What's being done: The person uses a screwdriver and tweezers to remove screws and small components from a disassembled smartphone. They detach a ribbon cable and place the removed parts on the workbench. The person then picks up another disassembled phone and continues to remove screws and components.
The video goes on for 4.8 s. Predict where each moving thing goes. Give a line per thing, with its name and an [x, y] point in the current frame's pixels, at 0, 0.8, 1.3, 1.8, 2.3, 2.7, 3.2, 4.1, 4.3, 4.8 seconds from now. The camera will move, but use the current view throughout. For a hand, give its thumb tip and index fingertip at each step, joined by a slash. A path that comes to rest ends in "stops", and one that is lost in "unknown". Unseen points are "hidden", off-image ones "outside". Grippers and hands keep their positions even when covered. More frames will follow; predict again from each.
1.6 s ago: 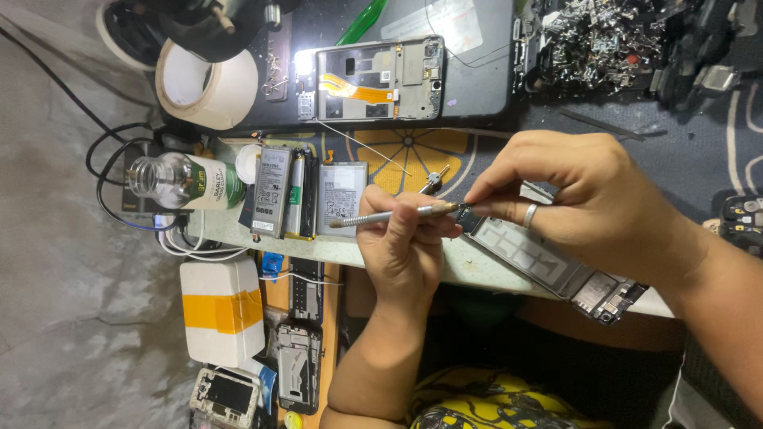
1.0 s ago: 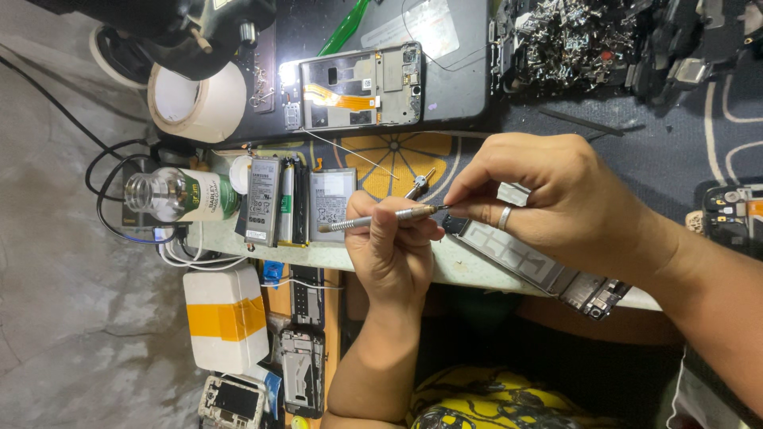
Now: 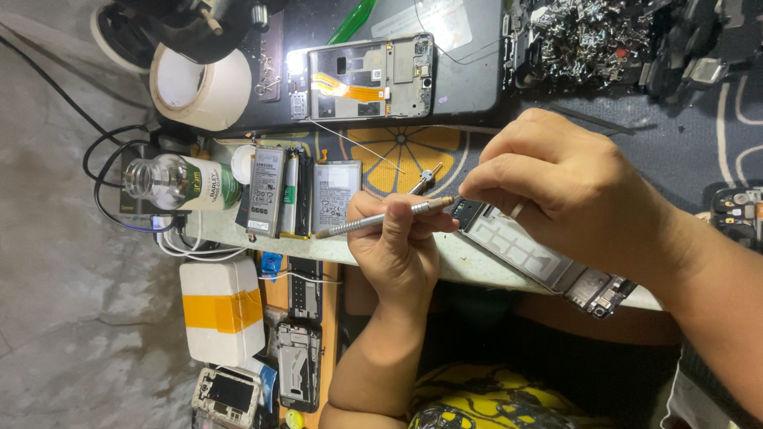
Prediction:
silver precision knife: [386, 218] [386, 222] [388, 222] [395, 224] [394, 225] [397, 227] [404, 257] [415, 270] [409, 271] [394, 244]
left hand: [393, 207]/[394, 211] [400, 207]/[395, 212] [408, 205]/[398, 207] [425, 208]/[405, 207] [423, 214]/[408, 211] [442, 218]/[416, 212] [461, 234]/[427, 224] [478, 236]/[443, 233] [469, 231]/[436, 233] [452, 218]/[426, 220]
right hand: [468, 203]/[476, 183] [472, 198]/[477, 185] [486, 191]/[479, 176] [475, 206]/[466, 188] [475, 210]/[470, 189] [474, 210]/[476, 195] [478, 217]/[480, 212] [516, 231]/[481, 212] [495, 223]/[479, 205] [486, 209]/[467, 197]

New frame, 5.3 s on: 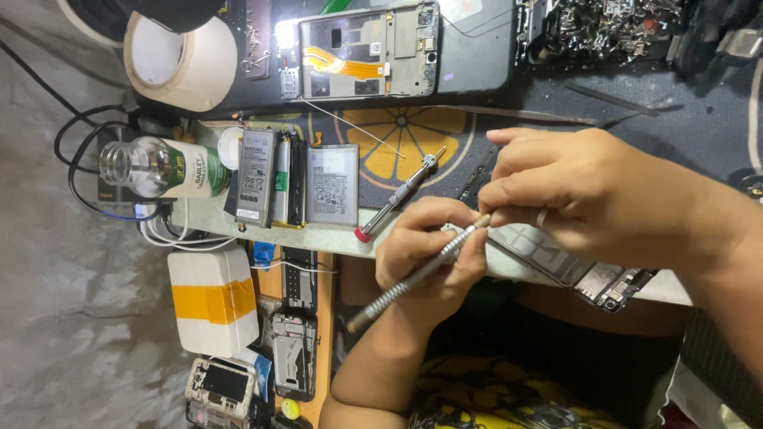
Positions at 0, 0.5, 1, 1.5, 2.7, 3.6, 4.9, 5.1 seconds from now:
silver precision knife: [420, 273] [425, 244] [420, 252] [488, 226] [483, 184] [471, 185] [452, 159] [450, 160]
left hand: [487, 232]/[445, 233] [470, 223]/[450, 211] [477, 237]/[459, 221] [474, 270]/[491, 254] [466, 216]/[471, 189] [457, 221]/[458, 168] [413, 186]/[437, 142] [410, 183]/[438, 142]
right hand: [515, 225]/[482, 207] [500, 194]/[497, 180] [499, 211]/[493, 208] [521, 218]/[511, 209] [518, 162]/[495, 147] [570, 144]/[528, 130] [514, 161]/[505, 141] [514, 162]/[505, 142]

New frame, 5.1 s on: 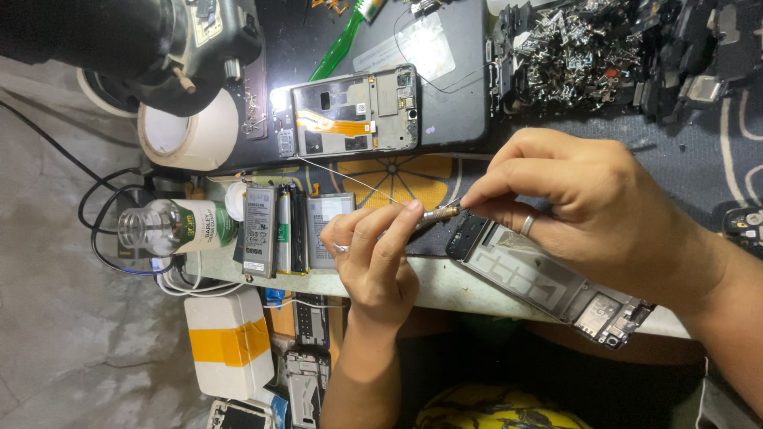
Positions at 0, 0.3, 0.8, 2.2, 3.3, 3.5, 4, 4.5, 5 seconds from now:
silver precision knife: [424, 218] [419, 219] [420, 218] [427, 216] [436, 217] [433, 216] [434, 216] [429, 212] [438, 209]
left hand: [394, 236]/[412, 202] [399, 235]/[410, 201] [399, 234]/[409, 200] [406, 234]/[419, 198] [412, 233]/[424, 204] [410, 233]/[421, 204] [410, 235]/[422, 207] [413, 215]/[415, 189] [419, 217]/[427, 193]
right hand: [480, 219]/[470, 203] [476, 215]/[471, 193] [475, 217]/[469, 194] [485, 216]/[470, 197] [459, 228]/[461, 202] [461, 241]/[454, 193] [466, 213]/[464, 200] [472, 195]/[460, 181] [477, 197]/[474, 189]

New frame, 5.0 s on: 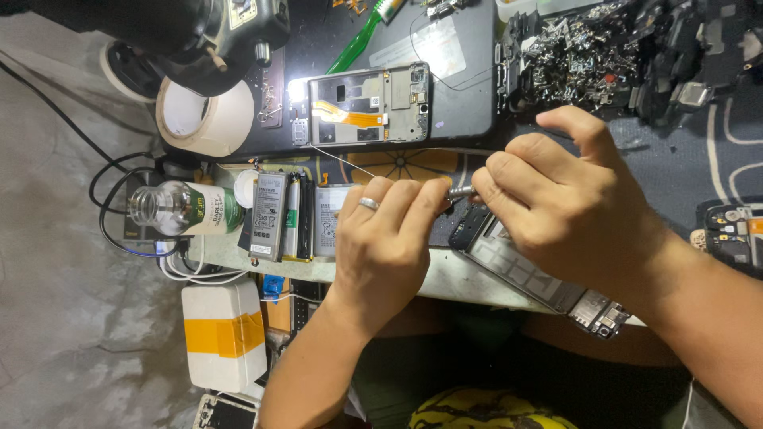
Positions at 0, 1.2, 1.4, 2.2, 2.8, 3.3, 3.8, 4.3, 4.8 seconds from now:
silver precision knife: [451, 194] [403, 183] [405, 186] [409, 198] [412, 181] [383, 293] [398, 323] [398, 327] [414, 339]
left hand: [432, 203]/[441, 179] [363, 150]/[396, 211] [370, 155]/[391, 208] [374, 177]/[406, 218] [434, 175]/[442, 201] [425, 261]/[409, 254] [440, 288]/[422, 286] [438, 289]/[423, 290] [445, 301]/[440, 296]
right hand: [488, 184]/[485, 176] [493, 189]/[486, 181] [493, 207]/[486, 198] [491, 197]/[487, 185] [484, 188]/[485, 181] [495, 206]/[480, 182] [507, 211]/[492, 193] [508, 208]/[491, 192] [503, 215]/[491, 189]

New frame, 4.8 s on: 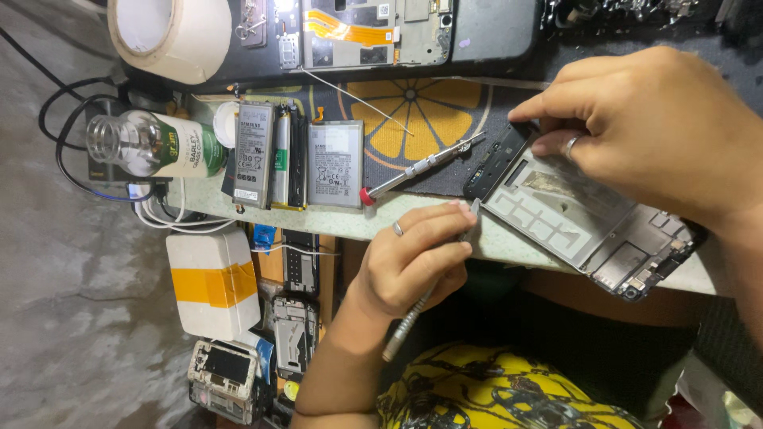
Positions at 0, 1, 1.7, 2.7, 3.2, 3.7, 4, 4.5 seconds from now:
silver precision knife: [427, 291] [417, 278] [441, 287] [446, 280] [436, 282] [444, 286] [457, 290] [463, 282]
disassembled phone frame with empty battery bay: [581, 211] [578, 227] [578, 230] [579, 227] stops
black plastic phone speaker cover: [500, 161] [490, 177] [483, 179] stops
left hand: [463, 250]/[459, 243] [460, 239]/[453, 232] [468, 239]/[458, 250] [471, 237]/[461, 244] [468, 238]/[462, 237] [473, 228]/[469, 228] [477, 232]/[478, 223] [482, 236]/[475, 243]
right hand: [537, 150]/[524, 119] [519, 186]/[487, 156] [513, 188]/[482, 169] [501, 192]/[478, 160] stops

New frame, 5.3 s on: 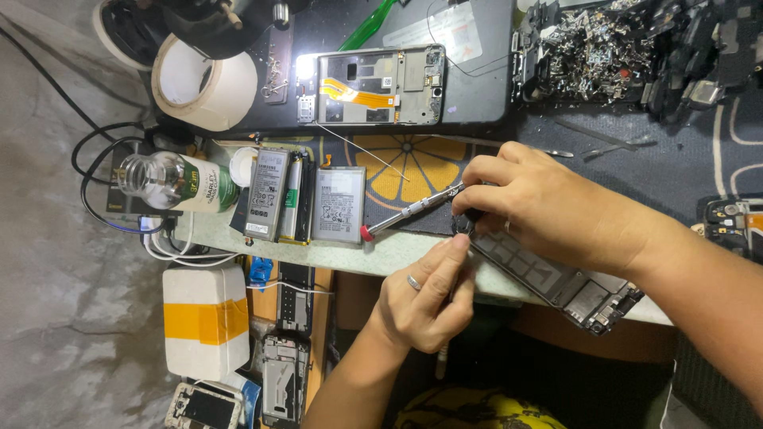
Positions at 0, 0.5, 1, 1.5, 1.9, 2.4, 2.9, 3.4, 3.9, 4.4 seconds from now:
silver precision knife: [453, 307] [431, 313] [434, 306] [459, 220] [452, 210] [452, 214] [444, 229] [362, 245] [394, 283] [401, 279]
black plastic phone speaker cover: [467, 218] [497, 165] [519, 121] [517, 121] [550, 137] hidden hidden hidden hidden hidden
left hand: [469, 273]/[458, 282] [460, 266]/[458, 263] [456, 263]/[456, 258] [509, 157]/[496, 117] [478, 153]/[494, 126] [467, 159]/[490, 128] [474, 162]/[484, 142] [409, 201]/[394, 190] [437, 247]/[430, 232] [453, 243]/[444, 232]
right hand: [488, 225]/[461, 209] [500, 185]/[476, 171] [533, 122]/[498, 127] [540, 119]/[525, 84] [515, 153]/[510, 138] outside outside [599, 133]/[591, 123] [536, 208]/[521, 173] [537, 209]/[517, 178]

